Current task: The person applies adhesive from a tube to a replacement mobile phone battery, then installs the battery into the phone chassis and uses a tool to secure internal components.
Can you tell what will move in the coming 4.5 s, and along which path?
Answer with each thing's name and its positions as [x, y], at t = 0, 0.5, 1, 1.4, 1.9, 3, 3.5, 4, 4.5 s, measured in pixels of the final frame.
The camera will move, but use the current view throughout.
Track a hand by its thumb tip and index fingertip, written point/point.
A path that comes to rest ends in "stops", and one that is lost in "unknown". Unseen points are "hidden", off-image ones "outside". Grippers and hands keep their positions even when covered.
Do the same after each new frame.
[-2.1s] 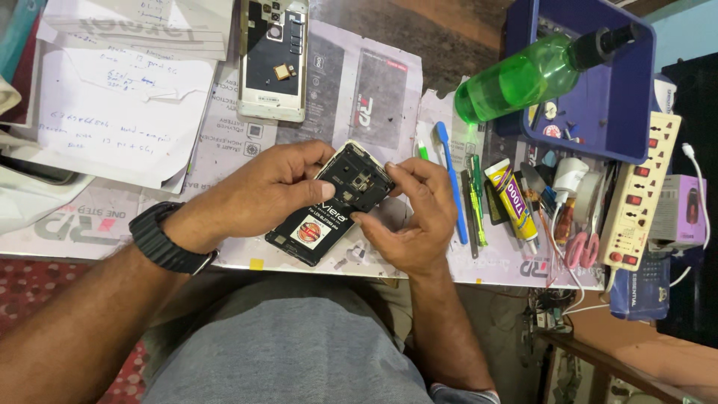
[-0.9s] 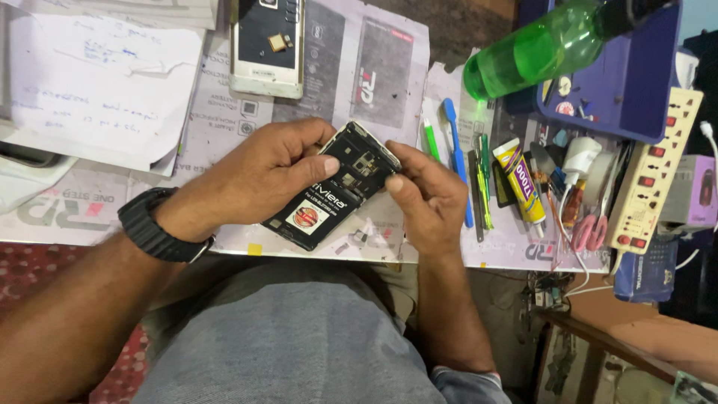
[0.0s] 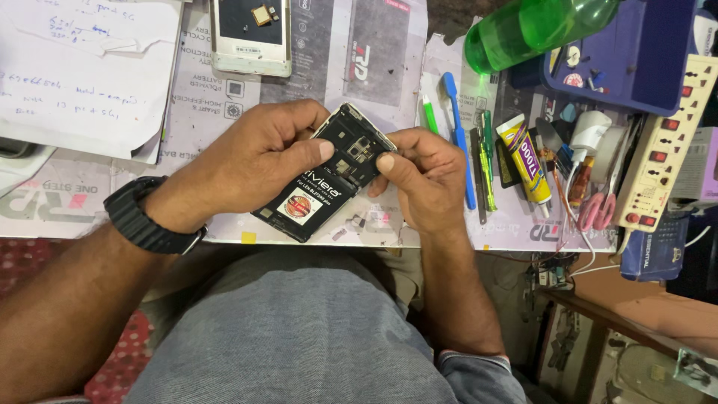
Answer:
black phone chassis with battery: [325, 173] [323, 179] [320, 179] [321, 179] [329, 172] [343, 179] [339, 181] [345, 166] [342, 156]
left hand: [329, 148]/[332, 154] [329, 148]/[337, 154] [327, 149]/[337, 153] [328, 148]/[336, 154] [332, 147]/[333, 147] [385, 137]/[377, 142] [381, 137]/[373, 142] [360, 149]/[354, 149] [353, 139]/[346, 140]
right hand: [387, 157]/[379, 145] [388, 159]/[383, 148] [386, 160]/[381, 149] [386, 161]/[383, 150] [372, 175]/[376, 149] [383, 173]/[386, 162] [397, 158]/[386, 163] [410, 150]/[398, 153] [381, 154]/[387, 141]

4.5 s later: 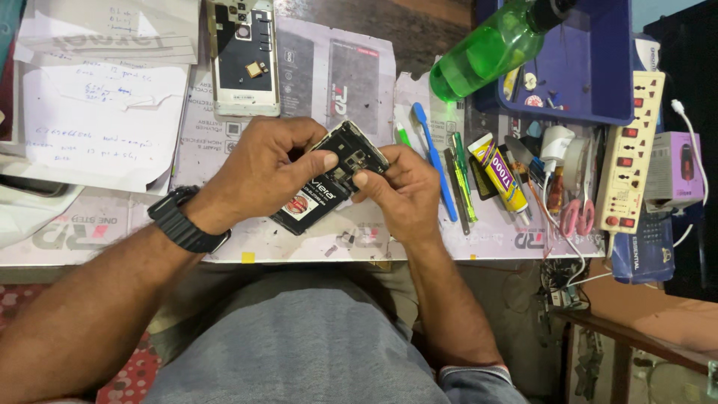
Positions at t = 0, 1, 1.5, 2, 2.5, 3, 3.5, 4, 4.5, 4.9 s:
black phone chassis with battery: [326, 177] [322, 192] [315, 185] [314, 178] [322, 175] [320, 173] [317, 174] [316, 175] [318, 180] [314, 181]
left hand: [333, 161]/[329, 164] [334, 172]/[316, 180] [333, 165]/[332, 166] [330, 158]/[334, 154] [331, 168]/[333, 157] [329, 153]/[322, 156] [334, 155]/[330, 151] [333, 158]/[327, 157] [333, 155]/[331, 154] [330, 151]/[332, 151]
right hand: [361, 173]/[365, 162] [345, 142]/[344, 150] [354, 145]/[348, 155] [346, 174]/[345, 150] [345, 183]/[353, 140] [346, 185]/[351, 142] [357, 172]/[347, 146] [363, 160]/[352, 153] [371, 144]/[352, 138] [366, 159]/[348, 138]

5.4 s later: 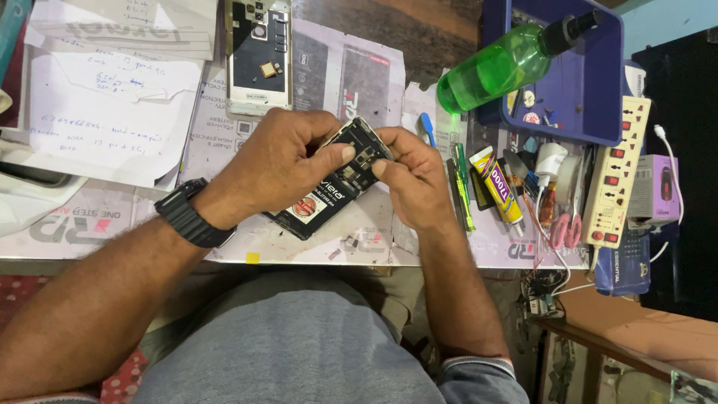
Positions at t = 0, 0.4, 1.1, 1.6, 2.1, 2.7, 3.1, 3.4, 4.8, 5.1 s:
black phone chassis with battery: [331, 180] [331, 184] [329, 183] [328, 190] [321, 177] [332, 170] [330, 177] [335, 183] [351, 193] [347, 194]
yellow-green precision screwdriver: [463, 202] [463, 202] [463, 202] [463, 202] [463, 202] [463, 202] [463, 202] [469, 181] [428, 147] [442, 180]
left hand: [350, 153]/[346, 156] [352, 156]/[346, 159] [360, 162]/[350, 162] [352, 167]/[336, 173] [345, 156]/[339, 161] [356, 217]/[369, 160] [351, 212]/[365, 165] [351, 221]/[366, 171] [335, 240]/[345, 187] [344, 243]/[355, 185]
right hand: [377, 165]/[364, 141] [364, 165]/[362, 150] [370, 145]/[361, 148] [366, 142]/[359, 158] [363, 186]/[359, 156] [367, 188]/[364, 169] [475, 194]/[482, 184] [466, 209]/[477, 200] [451, 153]/[450, 143] [450, 188]/[456, 171]

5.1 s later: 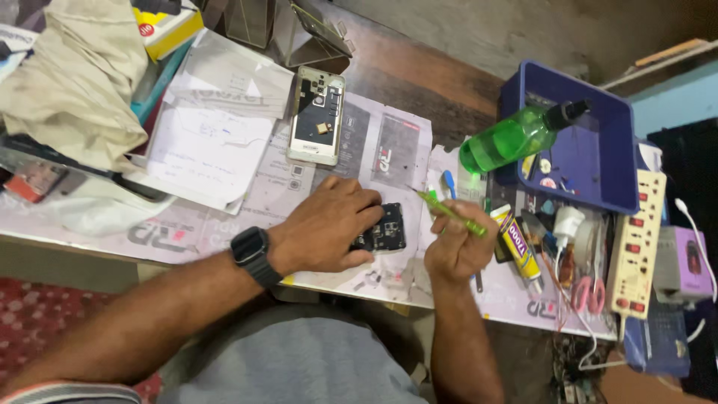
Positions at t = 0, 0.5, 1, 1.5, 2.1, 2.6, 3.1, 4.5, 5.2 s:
black phone chassis with battery: [370, 229] [349, 222] stops
yellow-green precision screwdriver: [451, 213] [460, 221] [463, 204] [446, 188] [451, 185] [455, 196] [451, 195] [324, 123] [299, 135]
silver phone back housing: [316, 116] [316, 116] [316, 116] [316, 116] [316, 116] [316, 116] [316, 116] [303, 101] [302, 94]
left hand: [365, 263]/[379, 214] [330, 175]/[323, 181] [296, 181]/[285, 187] [301, 167]/[285, 174] [303, 168]/[289, 172] [301, 167]/[289, 173] [307, 172]/[301, 139] [290, 159]/[287, 143] [294, 158]/[286, 144]
right hand: [458, 221]/[463, 208] [472, 235]/[476, 222] [478, 217]/[484, 203] [468, 199]/[471, 190] [471, 196]/[471, 189] [477, 205]/[478, 196] [470, 203]/[470, 197] [323, 136]/[323, 126] [307, 143]/[311, 134]

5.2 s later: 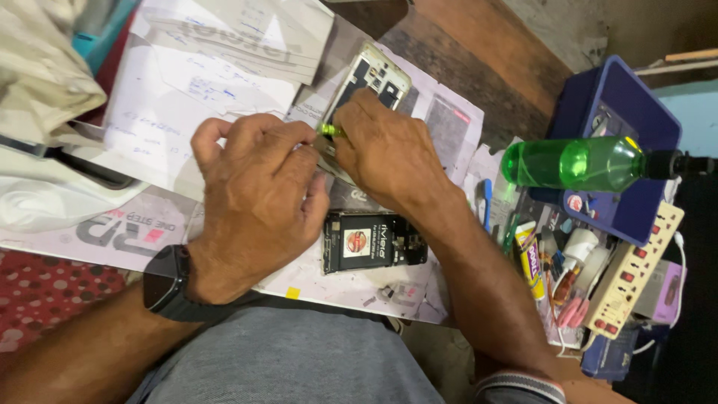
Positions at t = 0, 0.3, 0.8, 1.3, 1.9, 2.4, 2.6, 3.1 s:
yellow-green precision screwdriver: [331, 131] [395, 156] [407, 183] [373, 175] [389, 172] [386, 172] [449, 217] [437, 271]
silver phone back housing: [365, 101] [356, 103] [400, 129] stops
left hand: [320, 174]/[314, 152] [328, 187]/[335, 170] [345, 184]/[351, 156] [369, 132]/[370, 129] [363, 134]/[359, 138] [369, 147]/[374, 147] [389, 209]/[404, 195] [370, 268]/[399, 211]
right hand: [338, 140]/[346, 128] [389, 166]/[397, 159] [400, 188]/[402, 181] [390, 179]/[396, 174] [390, 179]/[394, 174] [396, 183]/[402, 175] [443, 225]/[447, 219] [421, 266]/[429, 259]

